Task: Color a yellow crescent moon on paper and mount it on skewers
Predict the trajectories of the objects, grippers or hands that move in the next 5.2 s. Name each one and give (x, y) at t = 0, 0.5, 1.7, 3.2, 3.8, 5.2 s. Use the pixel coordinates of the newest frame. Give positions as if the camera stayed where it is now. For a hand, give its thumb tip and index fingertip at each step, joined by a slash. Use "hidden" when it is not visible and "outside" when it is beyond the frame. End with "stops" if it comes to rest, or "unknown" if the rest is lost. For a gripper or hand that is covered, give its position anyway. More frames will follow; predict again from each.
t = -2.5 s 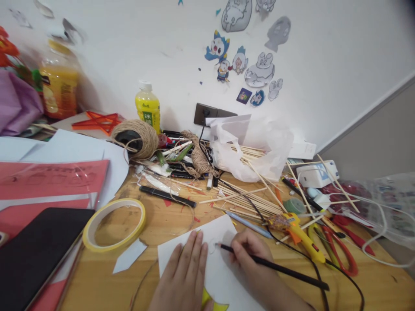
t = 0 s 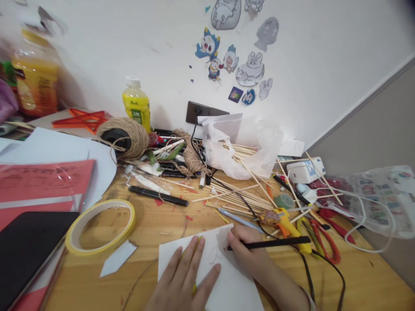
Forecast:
black pencil: (267, 244) (266, 240) (266, 241) (259, 262) (261, 260) (268, 260)
left hand: (211, 301)/(220, 264) (210, 300)/(220, 264) (214, 309)/(219, 264) (211, 297)/(201, 260) stops
right hand: (227, 232)/(234, 253) (229, 233)/(238, 254) (229, 234)/(236, 254) (214, 252)/(226, 270) (217, 250)/(232, 269) (224, 247)/(237, 267)

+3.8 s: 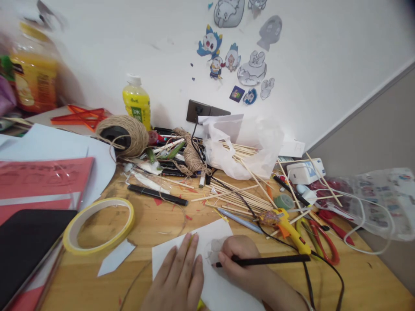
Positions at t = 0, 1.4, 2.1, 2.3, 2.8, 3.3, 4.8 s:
black pencil: (261, 261) (267, 261) (260, 266) (261, 264) (267, 260) (268, 260) (270, 254)
right hand: (216, 250)/(231, 270) (223, 247)/(236, 267) (214, 256)/(223, 271) (216, 253)/(226, 270) (223, 248)/(237, 267) (225, 247)/(239, 265) (231, 239)/(238, 259)

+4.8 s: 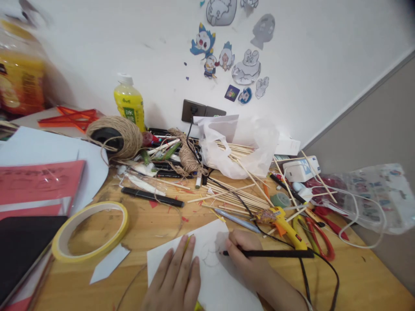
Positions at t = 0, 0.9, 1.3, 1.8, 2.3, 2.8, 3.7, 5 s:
black pencil: (267, 253) (258, 254) (257, 252) (257, 250) (260, 249) (261, 249) (272, 259) (268, 256)
left hand: (205, 297)/(197, 262) (201, 286)/(195, 254) stops
right hand: (228, 240)/(236, 259) (221, 251)/(230, 265) (221, 246)/(228, 266) (221, 244)/(231, 267) (223, 243)/(237, 268) (226, 247)/(243, 266) (232, 253)/(232, 262) (233, 246)/(237, 269)

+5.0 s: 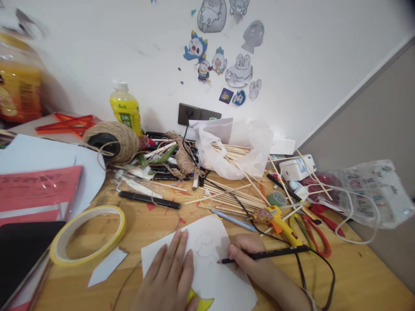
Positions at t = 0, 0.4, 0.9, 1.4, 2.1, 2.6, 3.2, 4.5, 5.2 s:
black pencil: (263, 255) (264, 255) (261, 259) (251, 265) (250, 270) (253, 266) (260, 262) (257, 267) (264, 262)
right hand: (229, 246)/(235, 269) (232, 247)/(239, 270) (228, 257)/(229, 261) (226, 251)/(220, 264) (226, 258)/(218, 269) (227, 253)/(221, 267) (233, 243)/(229, 261) (232, 253)/(225, 267) (228, 254)/(236, 274)

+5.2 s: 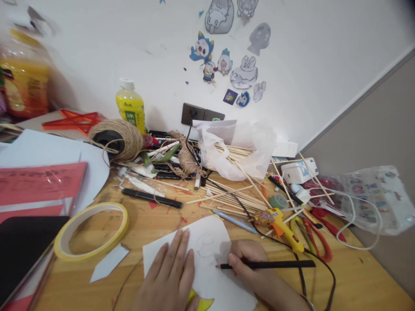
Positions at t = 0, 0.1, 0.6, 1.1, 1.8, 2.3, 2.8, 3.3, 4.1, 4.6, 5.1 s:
black pencil: (265, 264) (265, 264) (266, 265) (267, 258) (271, 253) (263, 267) (253, 272) (252, 271) (261, 267) (239, 256) (232, 253)
left hand: (201, 291)/(193, 256) (201, 291)/(193, 256) (199, 289)/(194, 255) (200, 289)/(195, 255) (196, 290)/(194, 255) (195, 290)/(195, 248) (193, 291)/(196, 248) (192, 291)/(196, 248) (192, 293)/(197, 247) (166, 234)/(181, 220) (182, 231)/(176, 230)
right hand: (228, 254)/(237, 275) (230, 254)/(237, 275) (231, 251)/(238, 275) (233, 250)/(240, 275) (240, 243)/(242, 267) (231, 256)/(227, 248) (222, 264)/(223, 272) (222, 266)/(223, 274) (231, 254)/(228, 260) (241, 231)/(226, 229) (236, 232)/(222, 221)

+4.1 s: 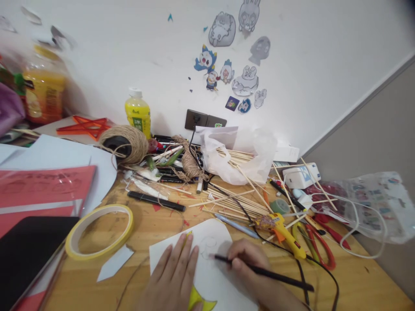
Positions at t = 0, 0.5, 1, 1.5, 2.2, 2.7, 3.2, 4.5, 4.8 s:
black pencil: (262, 271) (240, 260) (233, 257) (236, 235) (266, 240) (245, 260) (241, 264) stops
white paper with yellow crescent moon: (201, 278) (198, 272) (192, 277) (193, 272) (193, 269) (195, 280) stops
left hand: (194, 296)/(199, 251) (169, 236)/(183, 223) (185, 234)/(178, 233) (185, 233)/(183, 226) (183, 232)/(180, 229) (185, 238)/(181, 239) stops
right hand: (233, 258)/(229, 264) (243, 235)/(228, 233) (238, 236)/(224, 225) (235, 239)/(225, 232) (249, 236)/(239, 222) (220, 258)/(217, 271) (216, 264)/(213, 280) (218, 265)/(215, 283) (219, 261)/(217, 282)

